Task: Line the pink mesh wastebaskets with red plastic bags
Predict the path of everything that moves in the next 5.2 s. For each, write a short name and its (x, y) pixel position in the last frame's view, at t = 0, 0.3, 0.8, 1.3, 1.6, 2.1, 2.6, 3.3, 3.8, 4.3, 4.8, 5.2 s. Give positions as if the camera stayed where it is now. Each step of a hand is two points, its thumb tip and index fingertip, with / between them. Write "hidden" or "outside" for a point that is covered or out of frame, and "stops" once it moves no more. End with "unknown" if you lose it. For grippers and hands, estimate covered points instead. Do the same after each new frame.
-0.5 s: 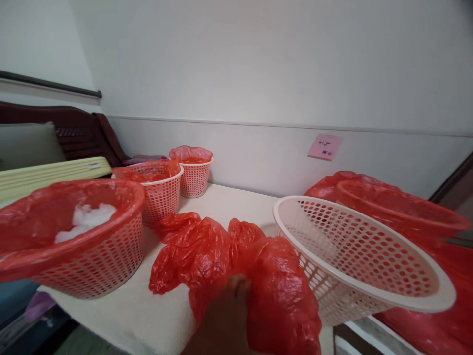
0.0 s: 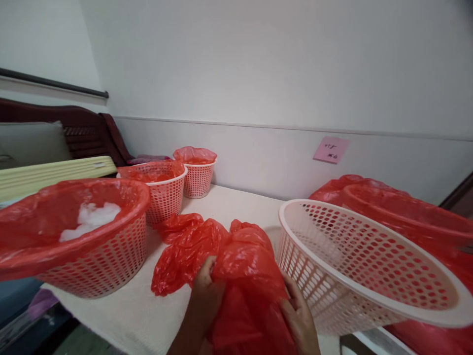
red plastic bag: (248, 281) (238, 273) (232, 266) (231, 262) (230, 260) (231, 259) (235, 256) (254, 264) (247, 261) (243, 260) (228, 258) (226, 259)
left hand: (227, 270)/(228, 263) (217, 263)/(215, 255) (220, 263)/(209, 247) (240, 288)/(229, 257) (236, 282)/(232, 260) (234, 282)/(231, 260) (234, 278)/(230, 259) (245, 292)/(240, 268) (235, 281)/(234, 265) (241, 280)/(233, 261) (243, 290)/(241, 267) (241, 297)/(238, 273)
right hand: (279, 290)/(278, 270) (268, 284)/(273, 270) (247, 281)/(254, 270) (239, 284)/(239, 275) (235, 286)/(233, 280) (240, 296)/(237, 290) (240, 304)/(235, 290) (255, 289)/(247, 282) (256, 310)/(248, 285) (248, 303)/(245, 285) (248, 294)/(250, 280) (250, 292)/(253, 280)

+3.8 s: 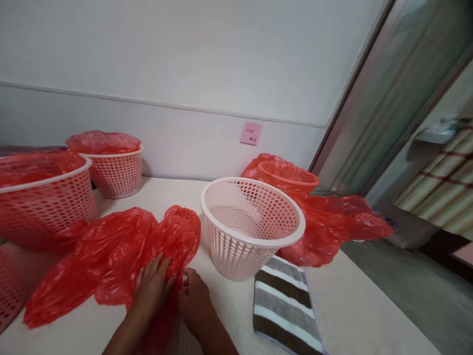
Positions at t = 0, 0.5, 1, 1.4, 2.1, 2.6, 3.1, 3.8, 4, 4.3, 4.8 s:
red plastic bag: (169, 251) (162, 253) (123, 260) (133, 260) (139, 259) (147, 254) (152, 251) (130, 267) stops
left hand: (169, 273)/(168, 258) (173, 271)/(166, 255) (166, 281)/(163, 260) (169, 288)/(167, 266) (176, 302)/(174, 273) (169, 294)/(170, 272) (167, 284)/(172, 266) (180, 286)/(168, 310) (184, 295)/(172, 318) (215, 316)/(206, 329) (212, 289)/(205, 307)
right hand: (186, 292)/(180, 272) (179, 289)/(178, 273) (177, 282)/(183, 266) (180, 279)/(188, 265) (179, 283)/(181, 270) (177, 290)/(175, 276) (177, 286)/(175, 274) (184, 284)/(187, 269) (188, 283)/(189, 269) unknown

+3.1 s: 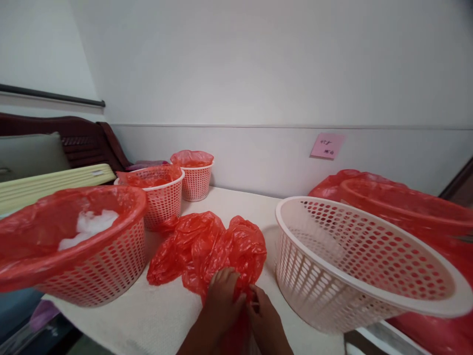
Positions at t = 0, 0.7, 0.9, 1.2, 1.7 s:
red plastic bag: (236, 256) (242, 268) stops
left hand: (240, 293)/(242, 276) (262, 303)/(252, 322) (267, 314)/(258, 334) outside (301, 324)/(295, 342)
right hand: (249, 299)/(245, 285) (255, 300)/(255, 285) (260, 302)/(258, 286) unknown

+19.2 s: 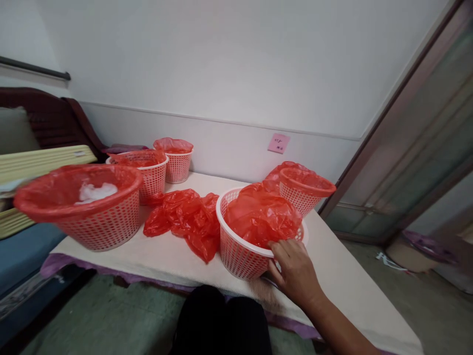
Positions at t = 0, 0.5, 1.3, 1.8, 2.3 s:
red plastic bag: (262, 215) (262, 216) (263, 216) (264, 206) (264, 212)
right hand: (272, 255)/(268, 250) (271, 256)/(268, 250) (293, 219)/(287, 220) (245, 230)/(237, 218) unknown

